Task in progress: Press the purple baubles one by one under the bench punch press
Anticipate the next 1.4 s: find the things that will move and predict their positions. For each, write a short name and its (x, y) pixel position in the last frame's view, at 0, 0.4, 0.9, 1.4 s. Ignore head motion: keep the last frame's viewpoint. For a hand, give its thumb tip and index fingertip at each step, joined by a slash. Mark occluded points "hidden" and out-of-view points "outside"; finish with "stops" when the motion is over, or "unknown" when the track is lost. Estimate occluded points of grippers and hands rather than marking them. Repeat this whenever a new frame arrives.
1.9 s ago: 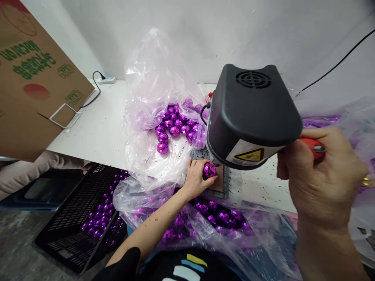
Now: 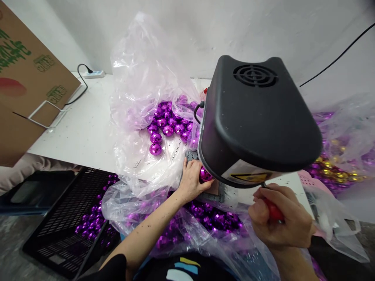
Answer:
red press lever handle: (272, 210) (266, 209) (264, 208) (307, 186)
right hand: (254, 196)/(253, 195) (250, 196)/(249, 194) (246, 195)/(247, 191) (276, 179)/(273, 169)

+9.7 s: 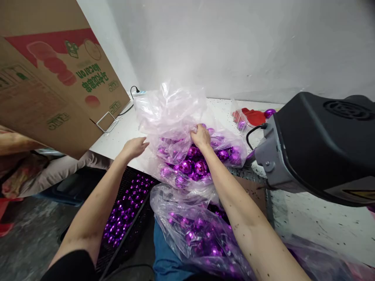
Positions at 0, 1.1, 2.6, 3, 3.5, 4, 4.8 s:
red press lever handle: hidden outside outside outside outside (358, 248) (318, 228)
purple bauble: hidden (228, 194) (252, 189) stops
left hand: (152, 140)/(151, 138) (226, 191)/(229, 183) (258, 199)/(254, 183) stops
right hand: (189, 128)/(194, 124) (329, 247)/(310, 227) outside outside (351, 225)/(348, 211) (332, 226)/(325, 218) (308, 214)/(303, 210)

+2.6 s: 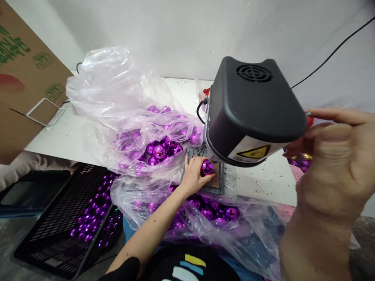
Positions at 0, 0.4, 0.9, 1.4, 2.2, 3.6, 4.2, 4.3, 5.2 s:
red press lever handle: (308, 121) (315, 128) (277, 195) (266, 197) (247, 188) hidden (304, 142) (305, 133) (302, 122)
purple bauble: hidden hidden hidden hidden hidden hidden (188, 177) (190, 175) (206, 166)
left hand: (212, 174)/(209, 160) (211, 173)/(209, 161) (212, 174)/(209, 161) (211, 173)/(209, 161) (211, 174)/(209, 161) (165, 155)/(163, 147) (183, 169)/(190, 166) (188, 168)/(193, 170) (209, 172)/(205, 160)
right hand: (329, 123)/(313, 103) (291, 120)/(279, 128) (257, 182)/(254, 172) (250, 185)/(246, 180) (239, 179)/(236, 177) unknown

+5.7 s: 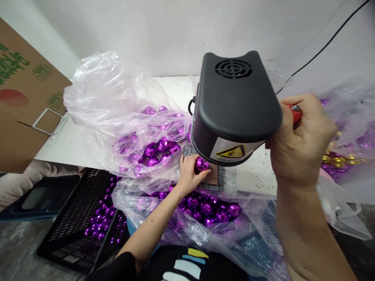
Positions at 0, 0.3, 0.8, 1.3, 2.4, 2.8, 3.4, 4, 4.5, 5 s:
red press lever handle: (294, 115) (294, 114) (287, 170) (274, 182) (256, 190) (245, 186) (297, 148) (292, 149) (300, 131) (293, 115)
purple bauble: hidden hidden hidden hidden hidden hidden hidden (167, 147) (191, 165) (203, 165)
left hand: (209, 169)/(204, 159) (209, 170)/(205, 158) (210, 171)/(209, 159) (211, 172)/(208, 160) (210, 171)/(208, 163) (210, 172)/(207, 162) (204, 214)/(197, 183) (175, 148)/(168, 139) (198, 168)/(194, 157) (208, 171)/(204, 158)
right hand: (279, 102)/(267, 112) (274, 104)/(266, 113) (260, 162)/(266, 155) (253, 172)/(253, 169) (241, 182)/(238, 178) (236, 176)/(233, 177) (272, 139)/(269, 139) (270, 140)/(267, 142) (279, 115)/(272, 123) (278, 100)/(271, 114)

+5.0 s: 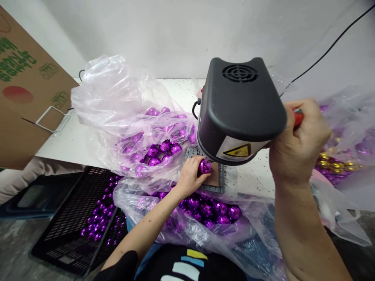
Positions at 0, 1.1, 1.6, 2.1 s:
red press lever handle: (296, 118) (267, 190) (258, 193) (296, 154)
right hand: (282, 103)/(274, 117) (249, 182)/(247, 179) (243, 183)/(240, 181) (277, 151)/(277, 140)

